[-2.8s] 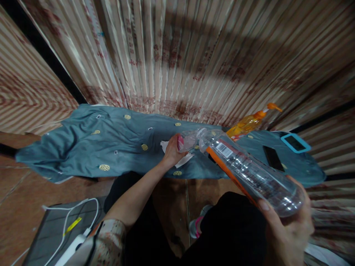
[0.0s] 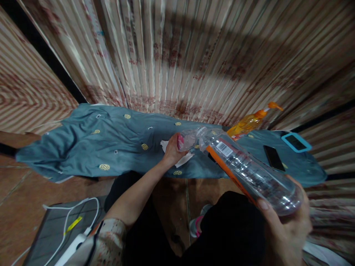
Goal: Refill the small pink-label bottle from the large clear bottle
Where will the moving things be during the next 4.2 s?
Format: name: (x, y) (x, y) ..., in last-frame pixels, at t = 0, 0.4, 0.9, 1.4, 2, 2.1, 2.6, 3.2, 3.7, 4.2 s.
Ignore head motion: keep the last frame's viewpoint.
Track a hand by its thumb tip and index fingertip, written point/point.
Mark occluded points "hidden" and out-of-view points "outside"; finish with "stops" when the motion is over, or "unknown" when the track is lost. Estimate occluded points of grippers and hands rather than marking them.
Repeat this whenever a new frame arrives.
right hand: (254, 194)/(286, 176) (253, 195)/(288, 177) (254, 195)/(289, 178) (256, 196)/(291, 178) (260, 196)/(294, 179) (262, 196)/(295, 179) (263, 196)/(300, 178) (259, 197)/(295, 179) (254, 196)/(284, 178) (254, 195)/(276, 180)

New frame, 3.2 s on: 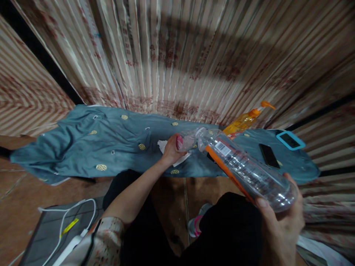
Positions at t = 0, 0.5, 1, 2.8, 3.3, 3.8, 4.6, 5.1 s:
right hand: (253, 193)/(287, 175) (248, 191)/(276, 174) (247, 190)/(269, 176) (251, 192)/(278, 178) unknown

